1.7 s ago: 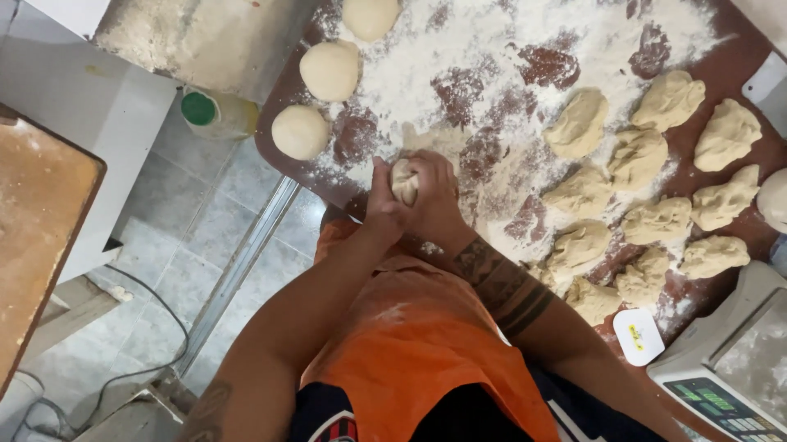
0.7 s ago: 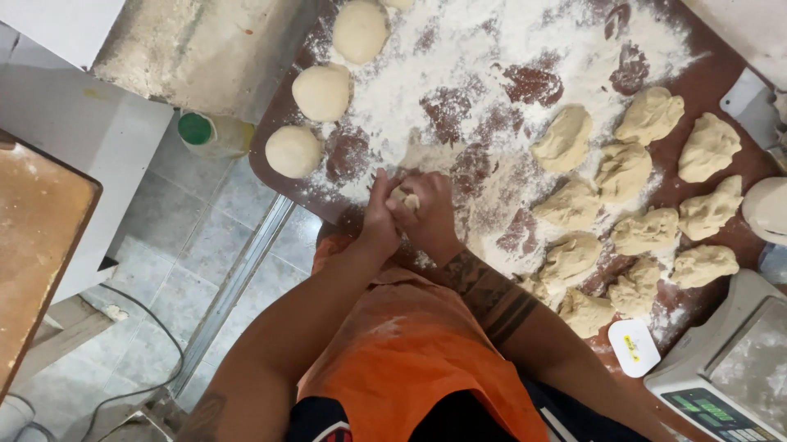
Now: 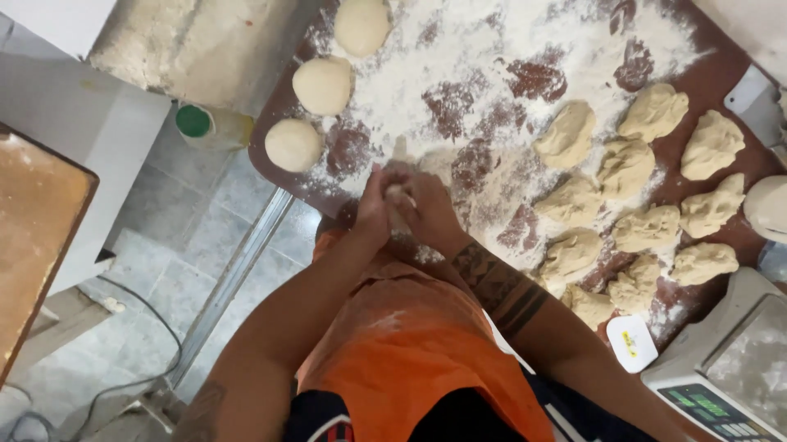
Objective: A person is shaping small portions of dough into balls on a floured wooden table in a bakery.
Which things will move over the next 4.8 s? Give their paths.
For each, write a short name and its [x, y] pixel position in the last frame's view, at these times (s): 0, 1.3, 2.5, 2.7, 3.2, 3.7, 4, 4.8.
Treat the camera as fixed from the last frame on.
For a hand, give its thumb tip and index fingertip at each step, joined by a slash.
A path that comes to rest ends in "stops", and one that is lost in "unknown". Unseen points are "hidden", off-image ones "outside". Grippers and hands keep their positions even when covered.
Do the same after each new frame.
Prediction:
smooth dough ball: [400, 196] [402, 189] [402, 192] [411, 201] [411, 200] [410, 201] [416, 201] [393, 189]
left hand: [375, 168]/[404, 171] [368, 172]/[398, 174] [380, 162]/[404, 173] [381, 171]/[415, 173] [371, 169]/[396, 170] [376, 170]/[414, 177] [377, 175]/[408, 176] [382, 162]/[371, 129]
right hand: [382, 191]/[393, 196] [381, 195]/[408, 178] [378, 207]/[405, 188] [399, 199]/[425, 202] [404, 205]/[419, 206] [394, 206]/[408, 200] [411, 202]/[425, 203] [427, 195]/[429, 196]

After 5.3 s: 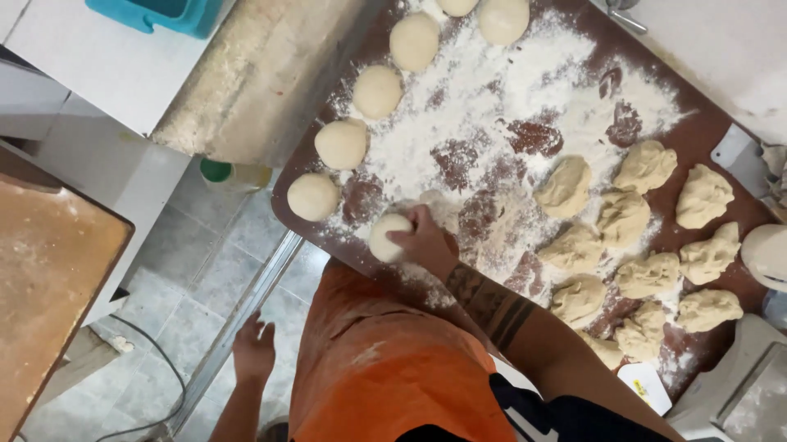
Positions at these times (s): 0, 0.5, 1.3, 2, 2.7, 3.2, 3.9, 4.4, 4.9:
smooth dough ball: [391, 237] [451, 105] [458, 236] [504, 306] [513, 303] [498, 301] [512, 156] [537, 216] [437, 178]
left hand: [269, 324]/[259, 312] [256, 349]/[258, 340] [353, 263]/[349, 255] [496, 337]/[481, 327] [516, 323]/[516, 309] [473, 304]/[472, 306] [288, 293]/[298, 293] [299, 281]/[309, 281] [297, 280]/[306, 280]
right hand: [388, 234]/[402, 216] [461, 112]/[488, 73] [473, 261]/[512, 198] [503, 337]/[544, 291] [511, 328]/[549, 290] [497, 314]/[527, 274] [555, 143]/[538, 119] [571, 154]/[551, 172] [450, 149]/[436, 148]

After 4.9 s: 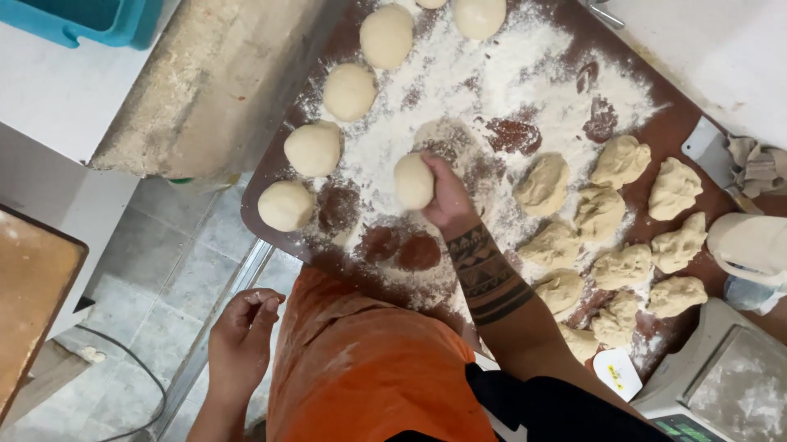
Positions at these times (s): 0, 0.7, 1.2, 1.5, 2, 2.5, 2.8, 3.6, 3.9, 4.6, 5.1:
smooth dough ball: [414, 180] [449, 69] [449, 69] [449, 69] [449, 69] [449, 69] [449, 69] [449, 69] hidden hidden hidden
pale dough portion: [542, 185] [542, 185] [542, 185] [542, 185] [542, 185] [549, 203] [539, 254] [551, 333] [531, 322] [465, 296] [445, 296]
left hand: [270, 301]/[280, 299] [213, 343]/[219, 346] [102, 371]/[91, 370] [121, 359]/[106, 375] [269, 360]/[272, 356] [306, 335]/[305, 330] [429, 317]/[430, 301] [501, 341]/[501, 312] [516, 340]/[505, 305] [469, 294]/[454, 289] [453, 288]/[425, 247]
right hand: [427, 151]/[412, 149] [470, 72]/[476, 71] [502, 239]/[494, 235] [547, 262]/[537, 259] [540, 230]/[561, 217] [567, 207]/[561, 214] [571, 285]/[573, 262] [571, 365]/[596, 334] [541, 342]/[567, 316] [510, 283]/[457, 268] [464, 289]/[453, 268]

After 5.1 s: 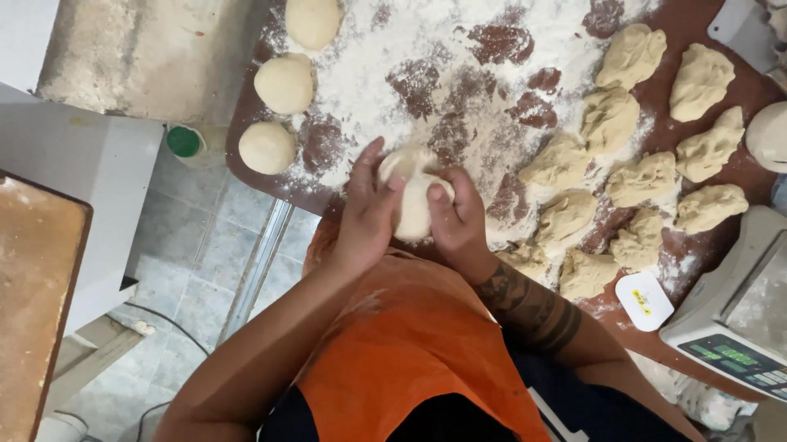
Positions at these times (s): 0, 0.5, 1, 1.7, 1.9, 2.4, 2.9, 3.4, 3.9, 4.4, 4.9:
pale dough portion: [413, 196] [397, 178] [389, 175] [392, 175] [402, 172] [394, 176] [391, 166] [384, 189] [388, 195] [389, 193] [394, 189]
left hand: [401, 167]/[388, 147] [353, 166]/[371, 178] [357, 144]/[353, 155] [382, 140]/[363, 149] [384, 149]/[378, 160] [379, 146]/[385, 158] [370, 138]/[384, 153] [352, 159]/[389, 165] [359, 159]/[394, 163] [356, 158]/[399, 154] [364, 158]/[400, 158]
right hand: [435, 188]/[427, 173] [393, 180]/[409, 154] [409, 145]/[407, 129] [397, 155]/[416, 139] [393, 167]/[403, 158] [385, 156]/[390, 143] [392, 146]/[399, 128] [372, 205]/[378, 183] [369, 196]/[378, 189] [365, 209]/[385, 175] [391, 179]/[402, 177]

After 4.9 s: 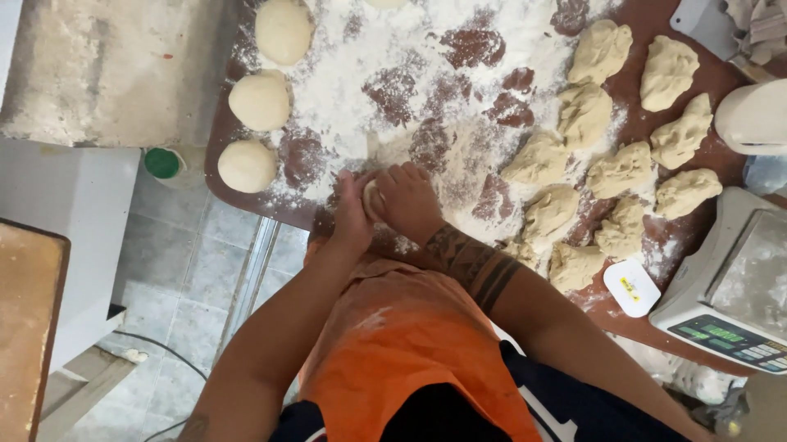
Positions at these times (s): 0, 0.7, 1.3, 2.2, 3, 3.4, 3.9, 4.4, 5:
pale dough portion: [376, 199] [376, 201] [372, 204] [377, 202] [382, 196] [360, 171] [362, 48] [354, 53] [354, 53]
pale dough portion: [600, 52] [600, 52] [600, 52] [600, 52] [600, 52] [600, 52] [600, 52] [602, 46] [454, 154]
left hand: [343, 171]/[380, 168] [337, 173]/[382, 169] [337, 170]/[364, 170] [328, 168]/[385, 163] [333, 170]/[377, 164] [340, 156]/[349, 144] [361, 45]/[335, 6] [371, 127]/[361, 87] [453, 138]/[424, 120]
right hand: [372, 190]/[383, 187] [369, 194]/[383, 191] [356, 207]/[370, 197] [372, 188]/[387, 191] [374, 196]/[391, 196] [393, 200]/[405, 159] [482, 230]/[481, 221] [579, 75]/[618, 43] [508, 145]/[503, 124]

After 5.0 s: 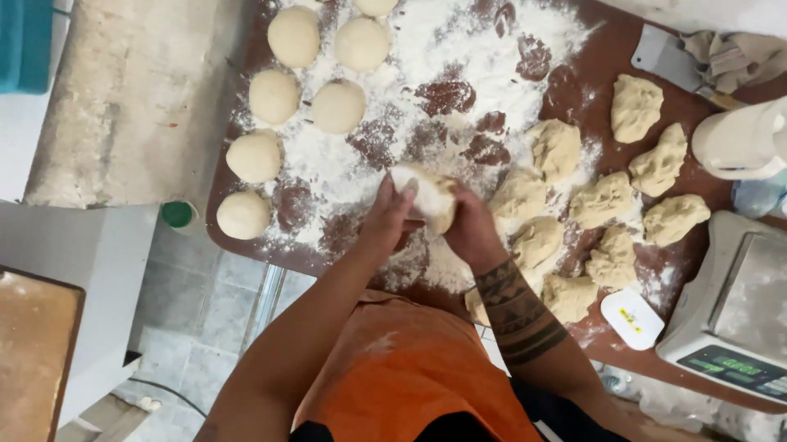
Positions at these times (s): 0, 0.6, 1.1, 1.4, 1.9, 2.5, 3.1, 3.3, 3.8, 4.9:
pale dough portion: [424, 196] [353, 249] [349, 234] [350, 235] [358, 236] [364, 242] [367, 237] [360, 225] [361, 227] [344, 232]
left hand: [418, 183]/[398, 166] [347, 213]/[353, 201] [326, 201]/[332, 228] [352, 206]/[352, 213] [356, 214]/[360, 205] [366, 216]/[376, 210] [372, 213]/[380, 214] [355, 198]/[368, 206] [352, 197]/[363, 213] [340, 205]/[363, 210]
right hand: [471, 186]/[467, 167] [368, 217]/[378, 219] [365, 242]/[376, 227] [371, 219]/[367, 217] [371, 212]/[365, 224] [370, 215]/[368, 221] [368, 208]/[370, 212] [382, 209]/[385, 198] [399, 211]/[399, 195] [334, 240]/[355, 213]

